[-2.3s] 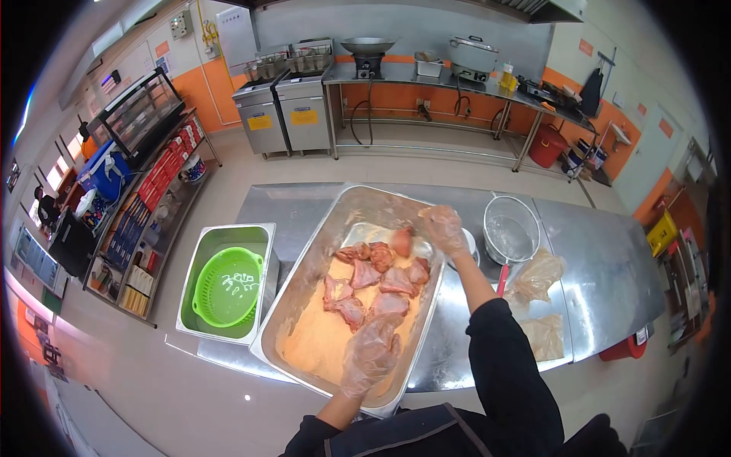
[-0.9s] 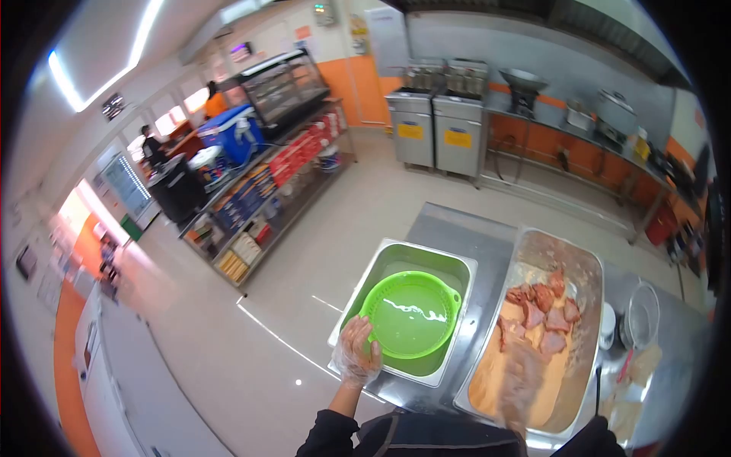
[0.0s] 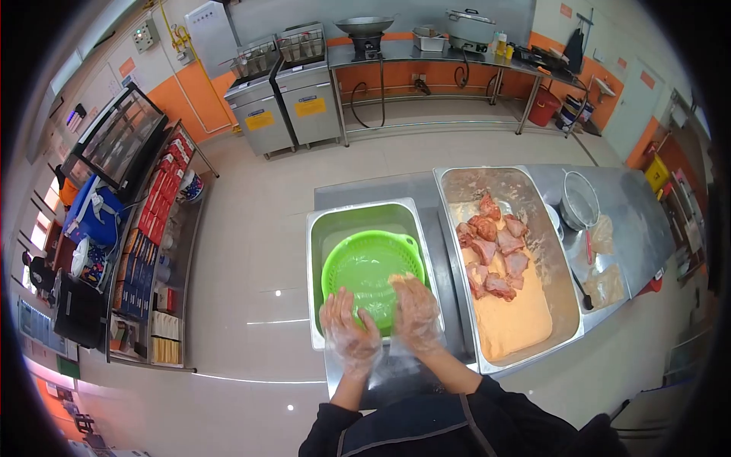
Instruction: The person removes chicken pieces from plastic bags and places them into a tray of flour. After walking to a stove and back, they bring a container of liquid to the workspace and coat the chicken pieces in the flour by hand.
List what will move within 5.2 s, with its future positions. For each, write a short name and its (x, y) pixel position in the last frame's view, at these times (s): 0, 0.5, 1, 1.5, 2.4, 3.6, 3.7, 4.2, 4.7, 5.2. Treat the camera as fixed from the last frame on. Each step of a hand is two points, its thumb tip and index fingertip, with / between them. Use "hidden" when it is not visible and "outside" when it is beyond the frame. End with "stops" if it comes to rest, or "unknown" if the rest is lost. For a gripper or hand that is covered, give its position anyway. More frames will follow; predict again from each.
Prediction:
steel pan with green colander: (370, 272) (366, 210) (372, 204) (456, 219) hidden hidden hidden hidden hidden hidden
left hand: (358, 311)/(348, 295) (354, 233)/(342, 215) (357, 220)/(349, 203) (448, 258)/(410, 231) (666, 265)/(663, 256) (667, 276)/(666, 275) (674, 266)/(672, 268) (668, 281)/(667, 281) (666, 258)/(665, 259) (649, 243)/(649, 244)
right hand: (403, 300)/(398, 281) (388, 225)/(387, 211) (389, 210)/(385, 196) (577, 297)/(568, 283) (608, 389)/(607, 389) (671, 338)/(671, 338) (669, 343)/(668, 345) (682, 262)/(682, 263) (662, 218)/(661, 219) (636, 220)/(634, 219)

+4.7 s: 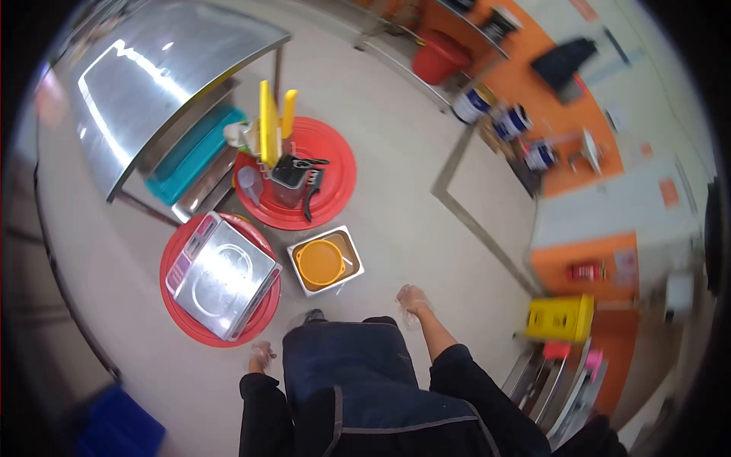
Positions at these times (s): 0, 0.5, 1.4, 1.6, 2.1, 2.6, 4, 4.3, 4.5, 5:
steel pan with yellow colander: (324, 260) (324, 260) (322, 261) (323, 262) (320, 259) (324, 263) (330, 294) (325, 350) (297, 392) (136, 319)
left hand: (265, 339)/(271, 344) (330, 297)/(332, 301) (354, 299)/(358, 300) (356, 297)/(360, 299) (359, 293)/(363, 295) (359, 293)/(363, 294) (344, 318)/(348, 317) (342, 388)/(349, 387) (322, 436)/(325, 435) unknown
right hand: (399, 297)/(397, 298) (356, 234)/(357, 231) (343, 245)/(343, 243) (348, 242)/(349, 243) (352, 235)/(349, 237) (344, 223)/(341, 225) (329, 259)/(330, 258) (322, 310)/(325, 302) (284, 361)/(288, 355) unknown

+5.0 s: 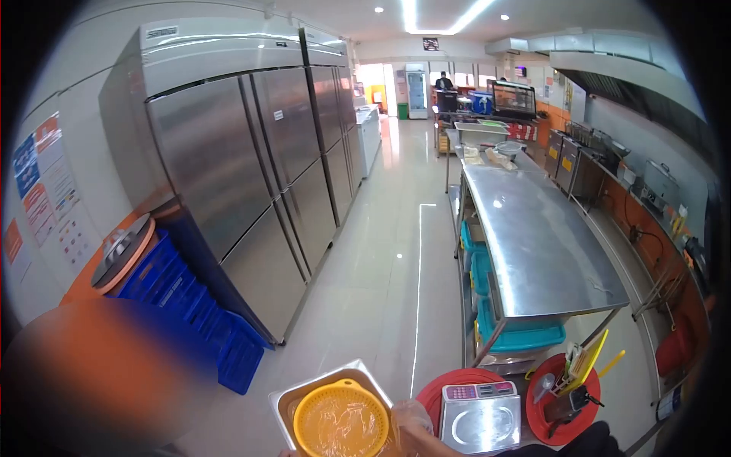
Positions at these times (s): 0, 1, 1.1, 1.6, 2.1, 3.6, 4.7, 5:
steel pan with yellow colander: (429, 388) (396, 193) (400, 179) (420, 145) (432, 129) (465, 131) (464, 123) (464, 123)

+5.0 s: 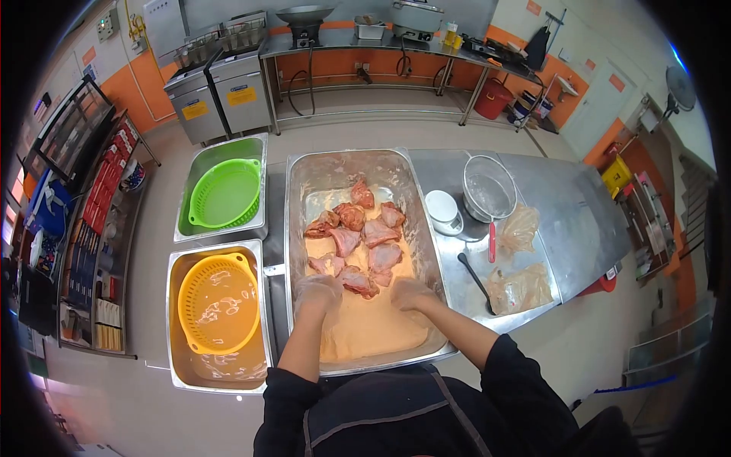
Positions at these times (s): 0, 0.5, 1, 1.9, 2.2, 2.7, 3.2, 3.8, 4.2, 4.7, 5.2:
raw chicken pieces: (359, 242) (348, 244) (357, 258) (360, 285) (360, 291) (356, 298) (355, 295) (361, 291) (359, 285) (359, 294) (359, 296)
left hand: (334, 287)/(325, 289) (324, 248)/(320, 232) (322, 248)/(318, 241) (327, 287)/(326, 280) (331, 280)/(328, 272) (328, 287)/(327, 285) (345, 356)/(343, 351) (350, 310)/(345, 308) (334, 268)/(335, 284) (335, 275)/(333, 273) (321, 247)/(317, 253)
right hand: (396, 293)/(399, 291) (349, 192)/(352, 186) (344, 247)/(342, 244) (362, 253)/(365, 244) (358, 294)/(348, 282) (366, 280)/(365, 272) (397, 338)/(404, 334) (392, 297)/(386, 297) (387, 266)/(386, 270) (376, 261)/(377, 259) (336, 269)/(340, 259)

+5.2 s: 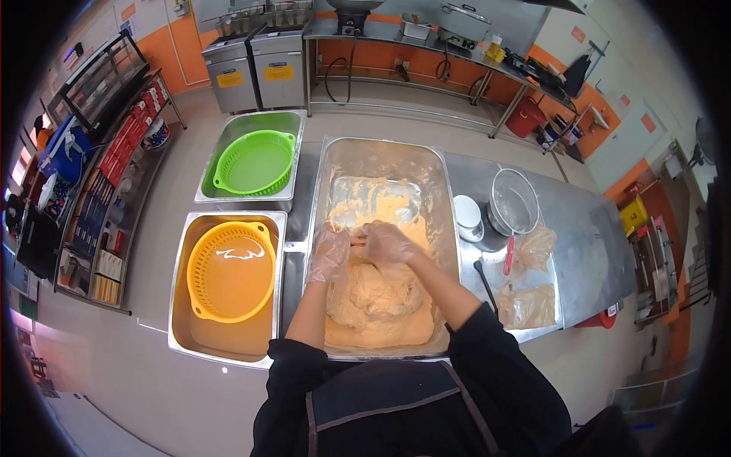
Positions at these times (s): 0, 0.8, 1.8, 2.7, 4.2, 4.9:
raw chicken pieces: (375, 286) (387, 300) (383, 308) (381, 304) (385, 303) (375, 322)
left hand: (346, 230)/(340, 236) (351, 250)/(351, 247) (362, 295)/(350, 284) (340, 267)/(344, 257) (352, 283)/(356, 274) (355, 287)/(352, 279)
right hand: (359, 254)/(363, 245) (421, 264)/(418, 258) (405, 288)/(411, 283) (397, 262)/(404, 256) (403, 264)/(404, 254) (392, 299)/(384, 290)

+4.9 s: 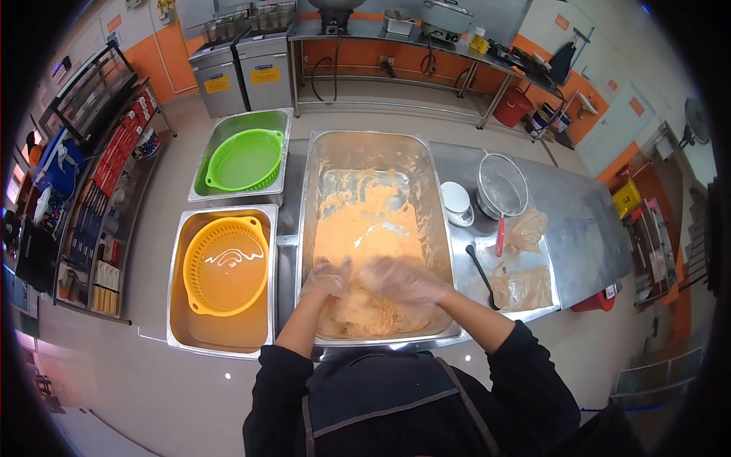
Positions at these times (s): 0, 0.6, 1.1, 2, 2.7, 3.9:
raw chicken pieces: (369, 307) (373, 302) (378, 295) (378, 303) (376, 298) (377, 290)
left hand: (348, 274)/(345, 268) (368, 265)/(360, 271) (352, 257)/(339, 249) (366, 266)/(350, 278) (368, 269)/(376, 267) (345, 277)/(344, 264)
right hand: (384, 282)/(375, 275) (382, 260)/(385, 255) (393, 254)/(393, 250) (393, 270)/(392, 263) (390, 278)/(388, 260) (390, 255)/(393, 245)

